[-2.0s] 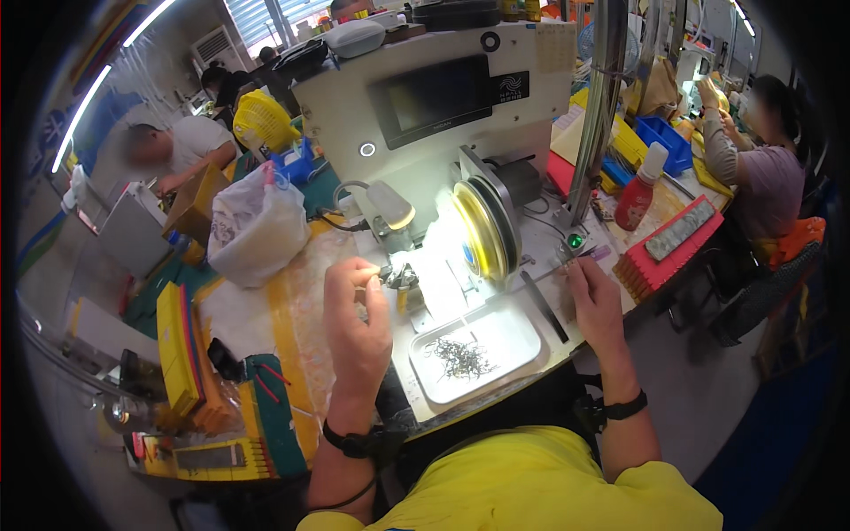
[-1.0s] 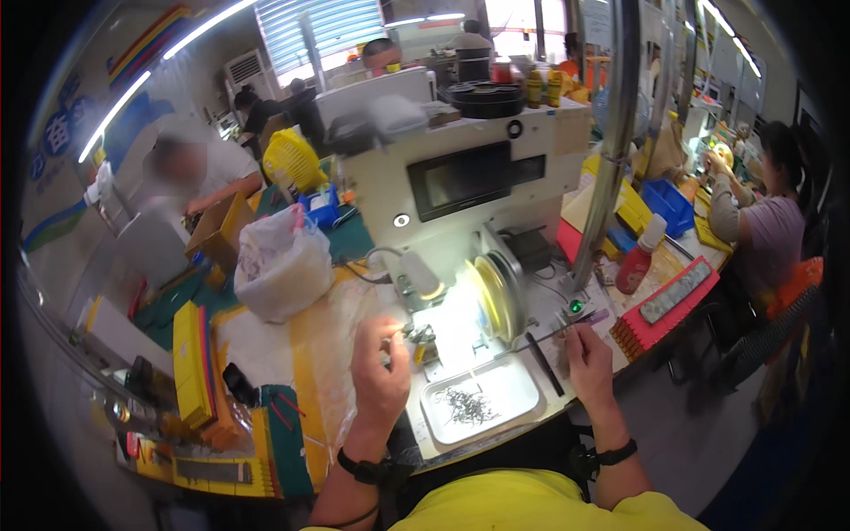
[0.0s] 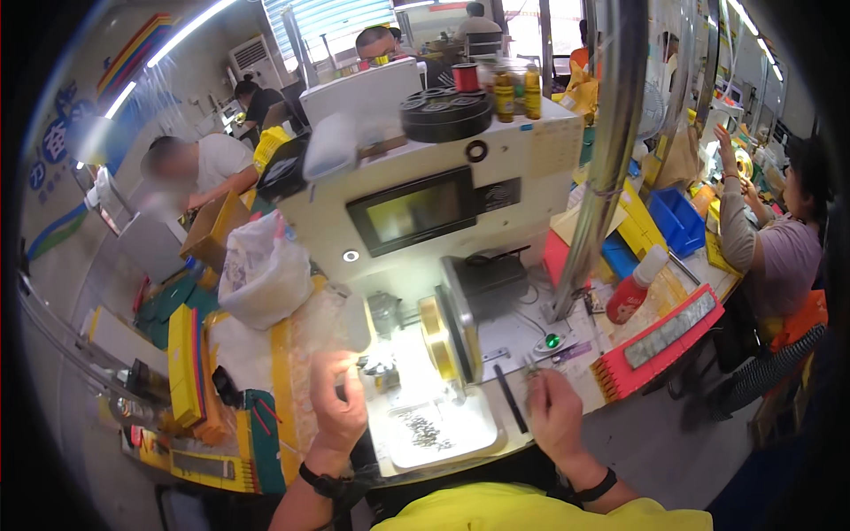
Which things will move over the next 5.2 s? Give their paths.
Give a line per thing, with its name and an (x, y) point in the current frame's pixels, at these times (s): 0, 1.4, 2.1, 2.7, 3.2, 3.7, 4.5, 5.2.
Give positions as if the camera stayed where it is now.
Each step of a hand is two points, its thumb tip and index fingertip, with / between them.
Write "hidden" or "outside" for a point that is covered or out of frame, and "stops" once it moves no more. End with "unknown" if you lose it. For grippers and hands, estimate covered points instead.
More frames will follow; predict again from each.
metal thread snips with pink handles: (531, 365) (529, 374) (544, 366) (546, 383) (419, 403) (408, 383) (471, 380) (521, 375)
left hand: (352, 372)/(353, 366) (358, 371)/(358, 365) (363, 361)/(365, 357) (354, 377)/(354, 370) (364, 368)/(367, 359) (377, 378)/(375, 370) (355, 369)/(358, 366) (290, 359)/(286, 336)
right hand: (537, 385)/(537, 385) (541, 385)/(538, 379) (553, 368)/(550, 369) (570, 385)/(554, 384) (438, 400)/(408, 413) (428, 378)/(407, 399) (408, 384)/(395, 394) (545, 375)/(568, 360)

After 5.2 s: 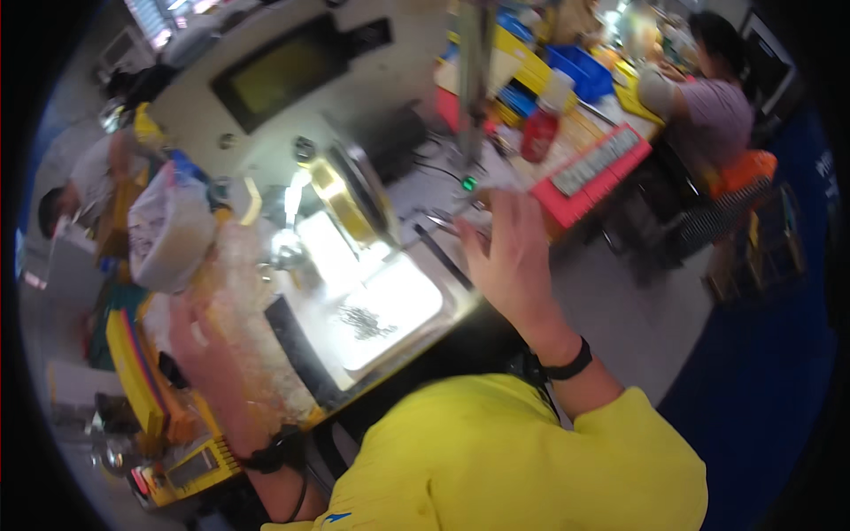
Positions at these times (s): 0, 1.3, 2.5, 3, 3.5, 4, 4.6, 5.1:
left hand: (205, 310)/(195, 288) (490, 372)/(486, 343) (495, 381)/(492, 335) (498, 386)/(496, 342) (495, 375)/(488, 333) (481, 354)/(468, 319) (467, 354)/(461, 320) (462, 348)/(457, 318)
right hand: (466, 222)/(486, 199) (464, 125)/(474, 123) (500, 89)/(447, 132) (559, 120)/(494, 144) (511, 150)/(457, 153) (490, 218)/(471, 219) (466, 239)/(465, 219) (459, 246)/(453, 222)

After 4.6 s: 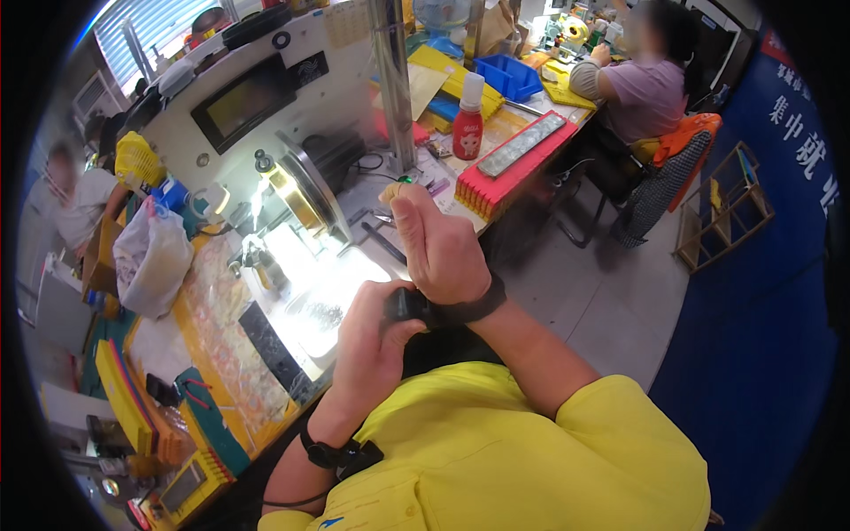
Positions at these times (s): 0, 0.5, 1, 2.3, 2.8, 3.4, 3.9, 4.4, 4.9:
left hand: (419, 324)/(409, 290) (414, 317)/(404, 288) (414, 318)/(403, 285) (457, 326)/(449, 303) (460, 320)/(445, 294) (456, 319)/(449, 298) (471, 328)/(454, 305) (428, 300)/(443, 283) (468, 327)/(474, 312)
right hand: (395, 209)/(396, 198) (388, 212)/(385, 198) (387, 213)/(387, 197) (414, 76)/(409, 74) (345, 119)/(345, 115) (486, 70)/(458, 70) (419, 75)/(409, 80) (372, 78)/(330, 102) (294, 127)/(249, 175)

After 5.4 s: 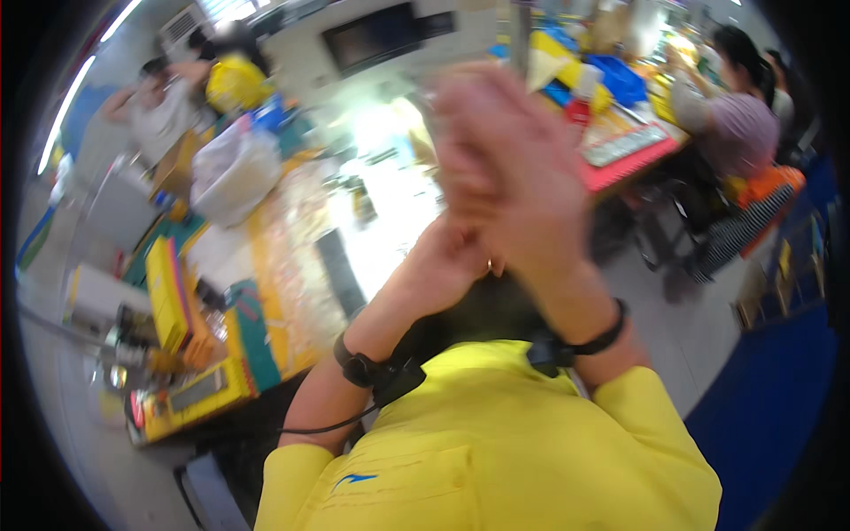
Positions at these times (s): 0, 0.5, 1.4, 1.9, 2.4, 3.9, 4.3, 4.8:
left hand: (504, 235)/(513, 239) (136, 157)/(143, 139) (198, 177)/(187, 152) (179, 193)/(186, 156) (287, 184)/(289, 170) (368, 208)/(369, 203) (322, 208)/(323, 205) (370, 200)/(369, 197)
right hand: (477, 89)/(436, 100) (286, 366)/(287, 302) (296, 356)/(308, 326) (309, 358)/(314, 321) (346, 326)/(352, 301) (387, 185)/(376, 170) (385, 181)/(382, 180) (384, 189)/(386, 195)

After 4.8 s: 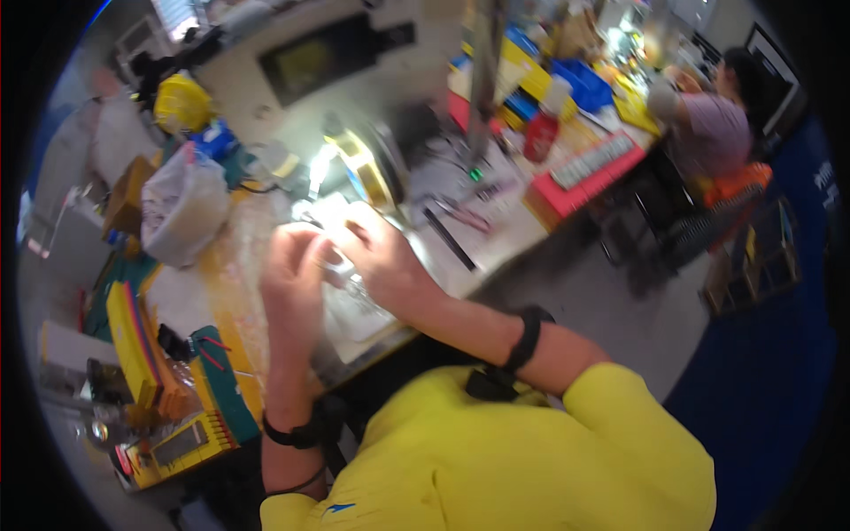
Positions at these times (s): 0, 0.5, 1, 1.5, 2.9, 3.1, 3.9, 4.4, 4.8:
black tweezers: (450, 239) (450, 239) (450, 239) (450, 239) (450, 239) (450, 239) (450, 239) (460, 233) (526, 191)
small white glue bottle: (555, 96) (555, 96) (564, 94) (374, 138) (456, 104) (614, 92) (560, 96) stops
left hand: (324, 243)/(323, 239) (293, 243)/(293, 238) (297, 233)/(297, 232) (320, 226)/(320, 223) (321, 218)/(324, 218) (298, 234)/(304, 236) (309, 224)/(311, 224) (339, 253)/(334, 246) (330, 231)/(325, 233)
right hand: (339, 232)/(341, 236) (509, 193)/(481, 209) (561, 84)/(575, 83) (356, 143)/(376, 126) (445, 102)/(449, 98) (623, 90)/(611, 91) (570, 92)/(577, 88) (455, 240)/(452, 215) (511, 190)/(497, 188)

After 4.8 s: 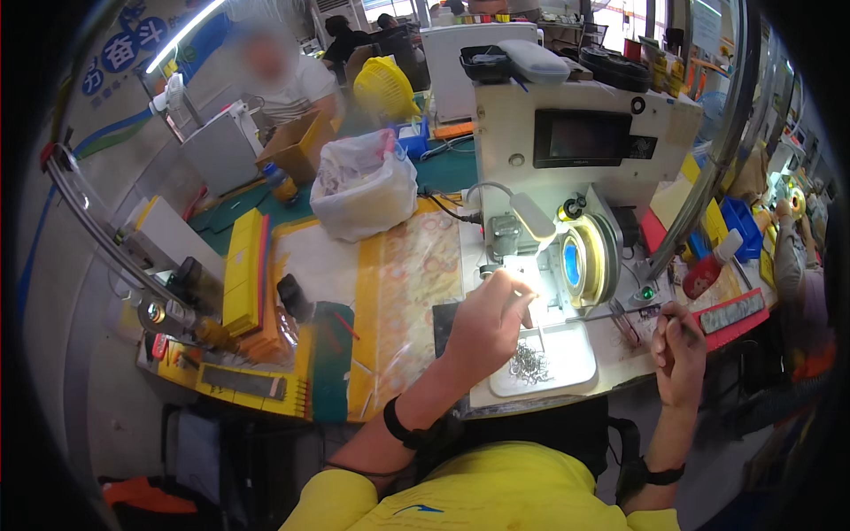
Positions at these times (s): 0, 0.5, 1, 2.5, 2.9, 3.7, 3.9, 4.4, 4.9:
black tweezers: (683, 327) (712, 302) (598, 307) (608, 340) stops
left hand: (525, 292)/(520, 292) (519, 294)/(516, 295) (520, 295)/(523, 288) (515, 298)/(517, 285) (517, 297)/(520, 285) (513, 269)/(521, 252) (512, 264)/(512, 245) (505, 293)/(515, 293) (483, 316)/(497, 315)
right hand: (670, 320)/(660, 313) (698, 289)/(675, 282) (566, 299)/(567, 283) (552, 318)/(551, 297) (543, 311)/(541, 296) (580, 270)/(570, 250) (583, 272)/(574, 253) (789, 244)/(785, 230) unknown

